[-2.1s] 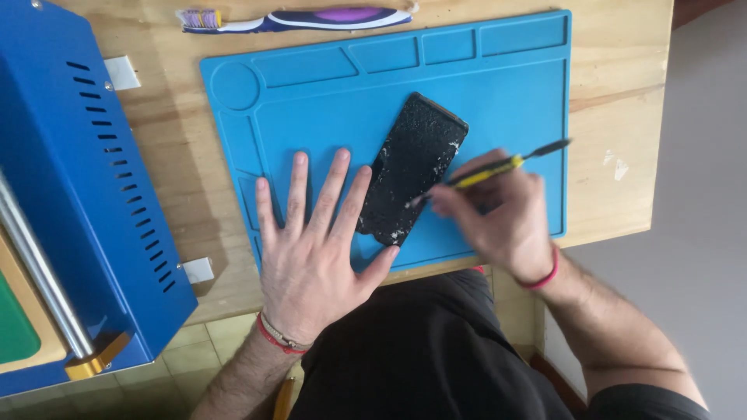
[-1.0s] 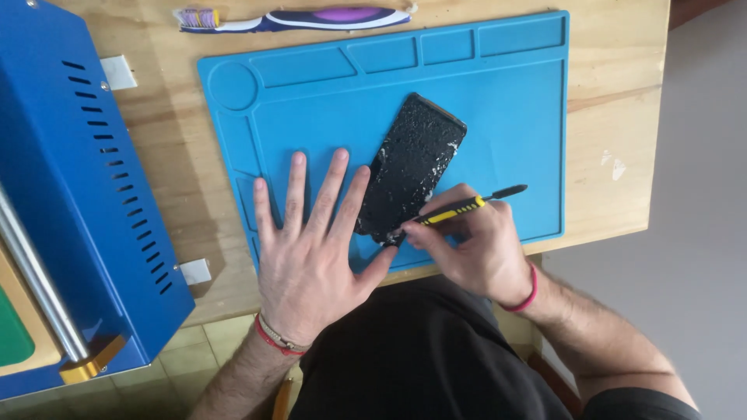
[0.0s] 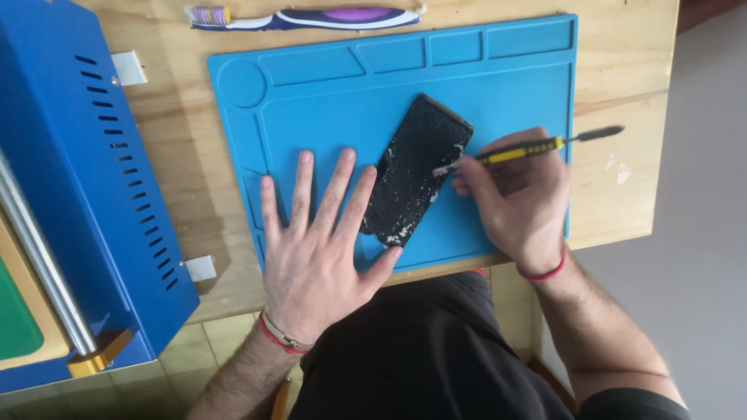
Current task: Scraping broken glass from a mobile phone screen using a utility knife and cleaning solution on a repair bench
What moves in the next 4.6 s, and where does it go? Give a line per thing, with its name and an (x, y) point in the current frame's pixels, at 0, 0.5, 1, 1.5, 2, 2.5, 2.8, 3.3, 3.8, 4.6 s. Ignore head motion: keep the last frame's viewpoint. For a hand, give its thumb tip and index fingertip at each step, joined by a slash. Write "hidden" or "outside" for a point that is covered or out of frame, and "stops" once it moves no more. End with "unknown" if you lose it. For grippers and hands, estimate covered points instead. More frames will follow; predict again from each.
yellow and black metal scraper tool: (525, 149) (460, 197) (476, 174) (523, 129) (510, 145) (452, 197) (499, 156) (448, 204) (480, 164) (502, 148)
right hand: (459, 158)/(488, 156) (407, 219)/(426, 204) (419, 196)/(437, 183) (457, 147)/(480, 143) (445, 159)/(468, 156) (401, 218)/(419, 202) (433, 169)/(458, 162) (400, 225)/(416, 209) (418, 183)/(441, 173) (438, 164)/(463, 155)

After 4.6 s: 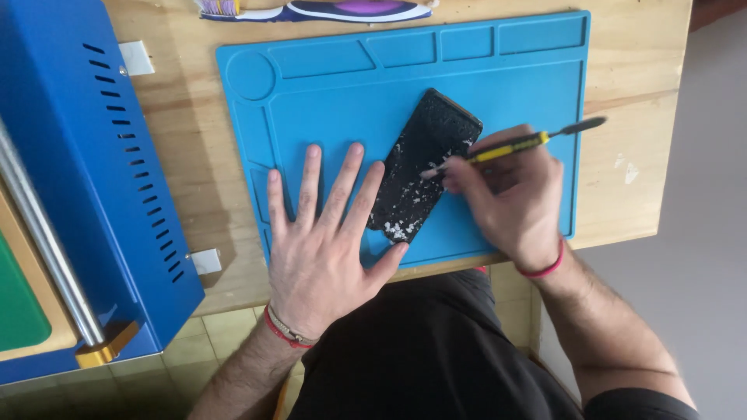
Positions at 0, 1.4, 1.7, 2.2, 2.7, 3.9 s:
yellow and black metal scraper tool: (512, 147) (452, 192) (460, 183) (457, 183) (505, 140) (499, 142)
right hand: (447, 161)/(473, 153) (400, 211)/(419, 195) (403, 202)/(425, 185) (402, 204)/(423, 187) (439, 149)/(467, 143) (433, 148)/(462, 143)

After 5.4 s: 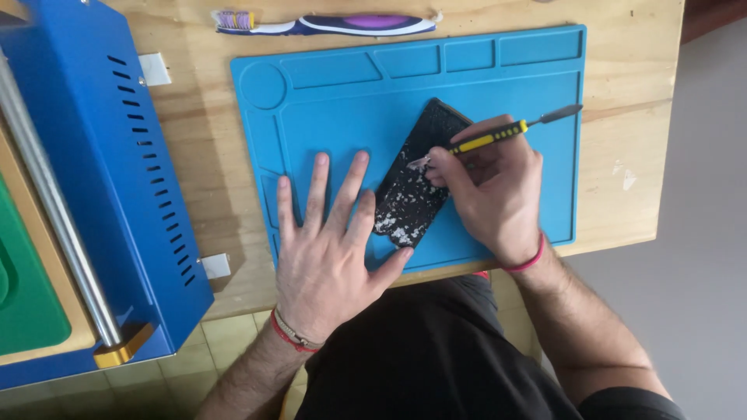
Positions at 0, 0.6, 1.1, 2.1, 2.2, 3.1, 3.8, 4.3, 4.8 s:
yellow and black metal scraper tool: (494, 136) (455, 180) (487, 141) (459, 167) (433, 193) (460, 178) (452, 195) (496, 160) (465, 187)
right hand: (433, 149)/(456, 142) (399, 198)/(419, 184) (427, 151)/(450, 145) (402, 185)/(422, 171) (387, 213)/(400, 199) (403, 193)/(424, 181) (404, 212)/(420, 198) (434, 171)/(456, 165) (411, 210)/(428, 193)

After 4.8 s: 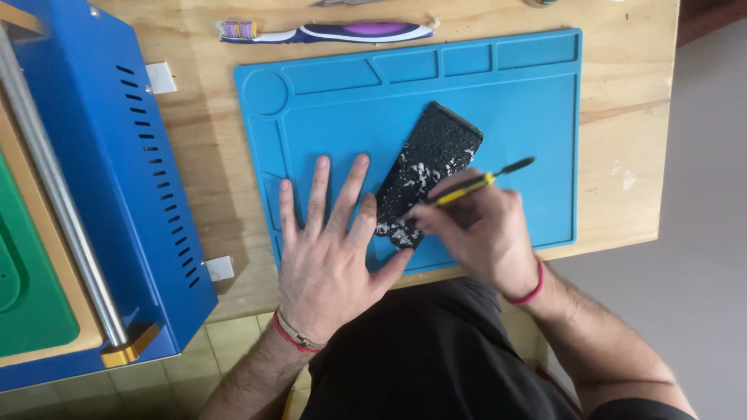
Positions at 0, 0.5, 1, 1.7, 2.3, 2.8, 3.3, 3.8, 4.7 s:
black cracked phone screen: (426, 174) (425, 175) (426, 174) (426, 174) (427, 173) (428, 174) (427, 173) (427, 198) (421, 201)
yellow and black metal scraper tool: (466, 189) (511, 161) (489, 187) (535, 166) (524, 179) (485, 215) (530, 170) (630, 154) (632, 150)
left hand: (417, 249)/(372, 201) (416, 249)/(371, 200) (416, 249)/(372, 200) (416, 247)/(371, 201) (417, 247)/(371, 202) (415, 248)/(372, 201) (418, 247)/(371, 201) (430, 281)/(375, 194) (397, 230)/(441, 154)
right hand: (412, 212)/(430, 196) (446, 171)/(469, 167) (435, 206)/(452, 194) (474, 175)/(498, 169) (462, 191)/(483, 183) (433, 233)/(451, 217) (466, 184)/(487, 178) (563, 142)/(584, 149) (566, 144)/(586, 144)

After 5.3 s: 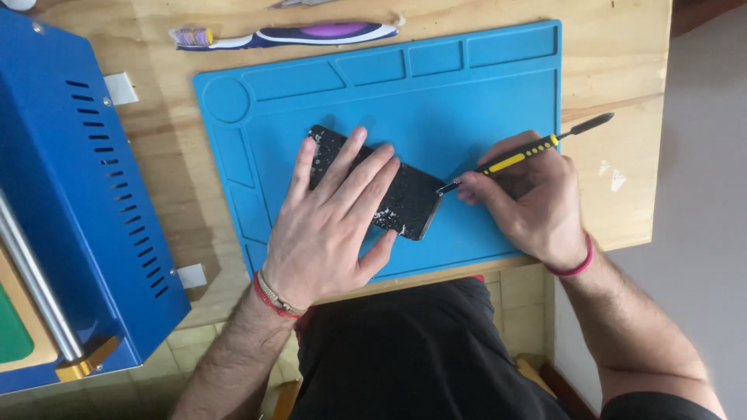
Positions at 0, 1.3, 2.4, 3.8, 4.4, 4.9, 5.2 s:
yellow and black metal scraper tool: (524, 153) (490, 204) (517, 158) (519, 152) (522, 146) (471, 193) (467, 200)
right hand: (465, 177)/(483, 164) (433, 225)/(451, 207) (455, 177)/(476, 167) (453, 167)/(473, 158) (457, 162)/(479, 155) (417, 216)/(431, 203) (415, 224)/(431, 209)

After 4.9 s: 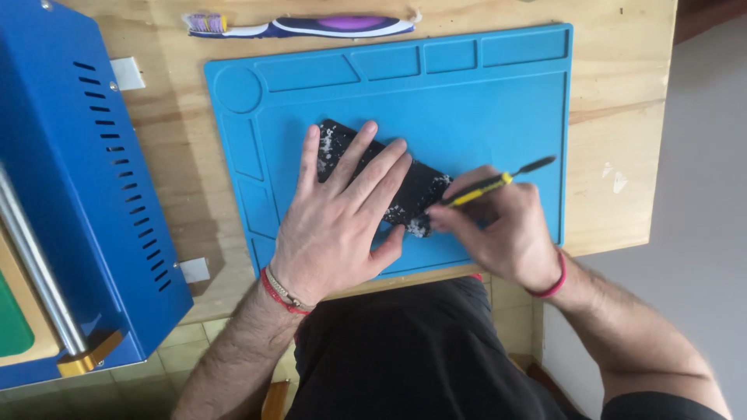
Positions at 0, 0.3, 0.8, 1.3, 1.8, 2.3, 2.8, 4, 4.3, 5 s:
yellow and black metal scraper tool: (483, 189) (480, 196) (519, 154) (483, 181) (498, 161) (494, 159) (485, 163) (512, 131) (469, 173) (502, 135)
left hand: (401, 227)/(408, 158) (402, 226)/(407, 157) (402, 226)/(407, 157) (399, 226)/(406, 157) (402, 227)/(405, 156) (401, 225)/(405, 157) (400, 225)/(404, 157) (398, 224)/(420, 154) (397, 225)/(387, 136) (399, 226)/(393, 139)
right hand: (428, 211)/(443, 199) (426, 219)/(443, 205) (453, 165)/(475, 161) (428, 204)/(445, 188) (437, 178)/(457, 168) (436, 180)/(453, 169) (425, 185)/(443, 171) (448, 146)/(466, 144) (417, 195)/(432, 183) (439, 155)/(460, 147)

